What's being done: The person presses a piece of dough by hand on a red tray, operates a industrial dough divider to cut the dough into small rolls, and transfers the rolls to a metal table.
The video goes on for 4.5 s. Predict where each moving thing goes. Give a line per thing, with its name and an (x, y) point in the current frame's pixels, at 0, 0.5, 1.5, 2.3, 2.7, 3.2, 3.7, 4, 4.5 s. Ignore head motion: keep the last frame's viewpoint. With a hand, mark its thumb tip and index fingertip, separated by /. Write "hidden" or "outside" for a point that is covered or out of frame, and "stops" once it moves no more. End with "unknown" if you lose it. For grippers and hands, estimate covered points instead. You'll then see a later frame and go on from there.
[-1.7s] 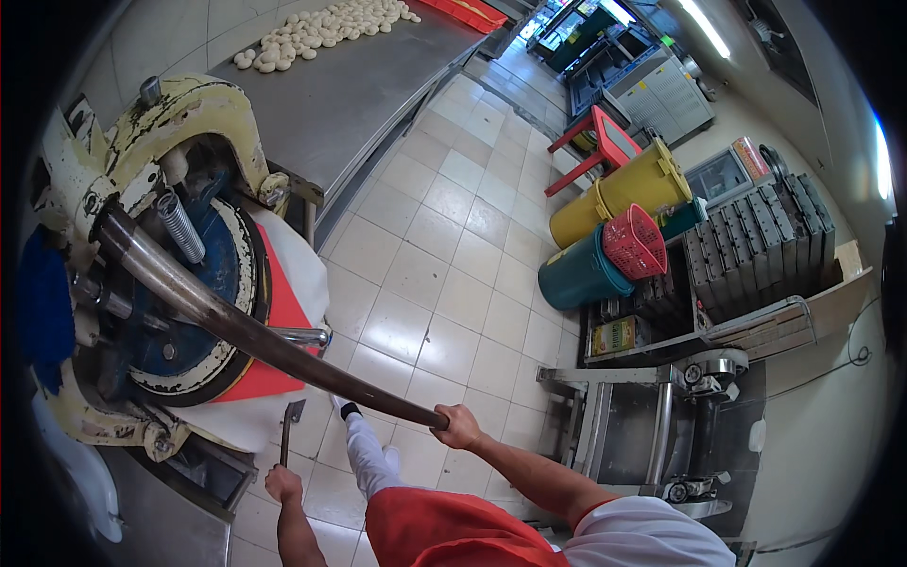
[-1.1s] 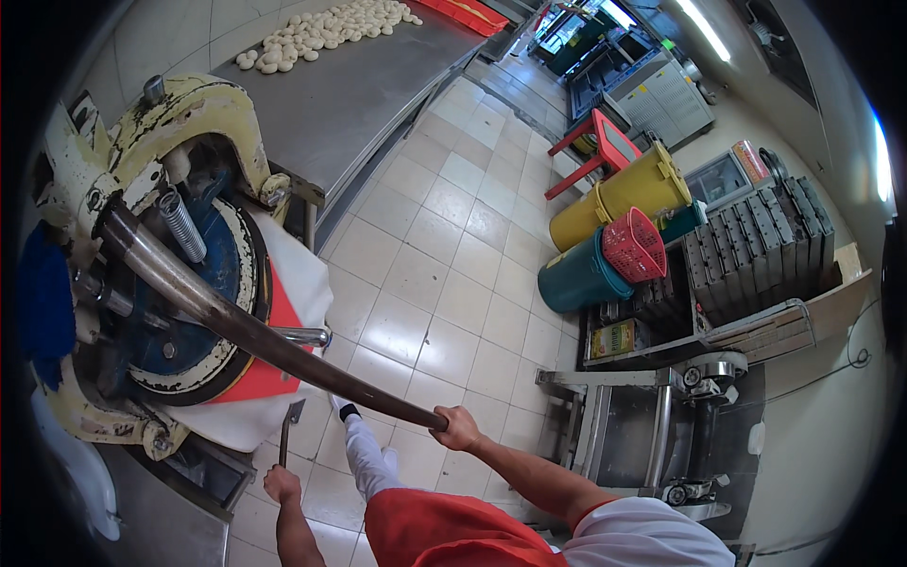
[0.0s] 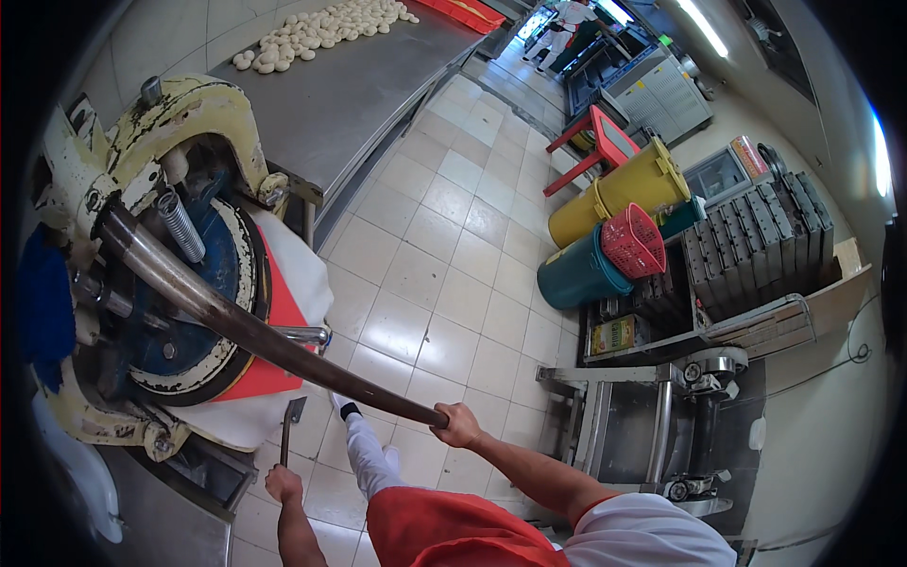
long metal press lever: (264, 342) (264, 342) (265, 341) (265, 341) (265, 338) (267, 334) (295, 298) (299, 292) (340, 272)
right hand: (432, 425)/(440, 419) (431, 426)/(440, 419) (432, 425)/(440, 419) (432, 425)/(440, 419) (432, 425)/(440, 419) (433, 425)/(443, 419) (434, 423)/(443, 419) (437, 416)/(442, 412) (467, 426)/(479, 426)

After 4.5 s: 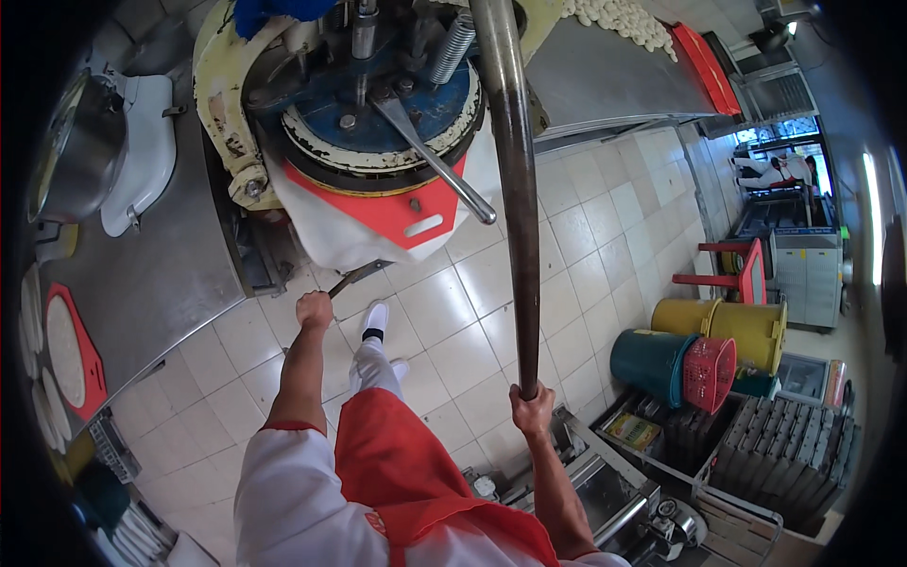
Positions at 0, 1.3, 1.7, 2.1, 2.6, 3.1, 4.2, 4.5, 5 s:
red plastic divider tray: (390, 207) (402, 202) (421, 221) (508, 263) (636, 197) (688, 58) (690, 154) (628, 272) (372, 516)
batch of small dough rolls: hidden hidden (409, 217) (472, 248) (593, 188) (659, 53) (610, 24) stops
thin lever with black knob: (343, 283) (367, 276) stops
right hand: (513, 387)/(521, 395) (450, 209)/(440, 217) (499, 289)/(498, 287) (593, 321)/(596, 317) (671, 290)/(677, 293) (729, 91)/(729, 87) (748, 184)/(737, 169) (712, 252)/(689, 248) (449, 434)/(436, 434)

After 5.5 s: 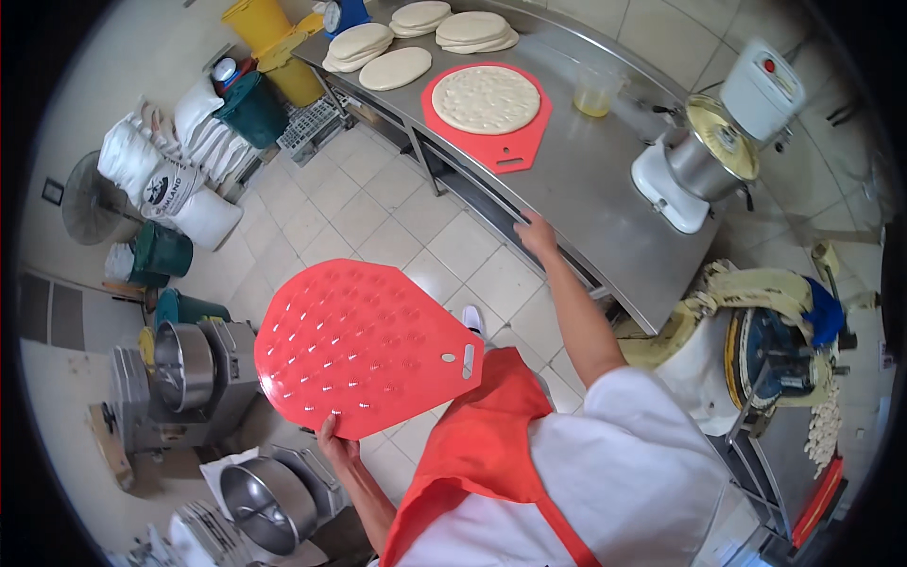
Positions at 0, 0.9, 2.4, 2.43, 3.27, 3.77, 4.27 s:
red plastic divider tray: (361, 347) (404, 97) (516, 107) (516, 107) (516, 107) (516, 107) hidden
red plastic divider tray: (488, 111) (529, 198) (682, 411) (686, 413) (680, 352) (692, 383) (692, 383)
pressed dough disc: (486, 99) (522, 179) (705, 403) (708, 405) hidden hidden hidden
left hand: (334, 412)/(324, 392) (350, 95)/(361, 93) (692, 342)/(687, 354) (696, 342)/(691, 356) (808, 381)/(809, 389) unknown
right hand: (522, 225)/(530, 211) (565, 277)/(559, 288) (647, 494)/(643, 489) (655, 489)/(651, 485) (686, 457)/(673, 451) (791, 521)/(788, 525) unknown

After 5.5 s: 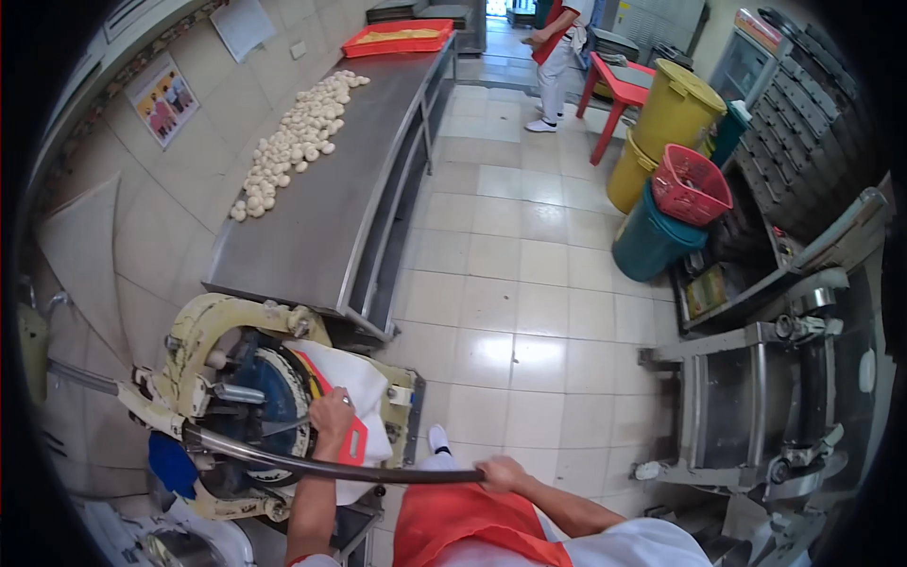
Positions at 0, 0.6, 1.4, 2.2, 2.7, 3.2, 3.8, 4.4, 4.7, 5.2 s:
long metal press lever: (333, 471) (333, 453) (341, 448) (342, 446) (342, 449) (341, 444) (341, 439) stops
short chrome lever: (300, 421) (316, 442) stops
left hand: (344, 396)/(342, 400) (411, 475)/(405, 469) (397, 517)/(391, 515) stops
right hand: (484, 483)/(486, 479) (476, 468)/(479, 465) (483, 468)/(487, 464) stops

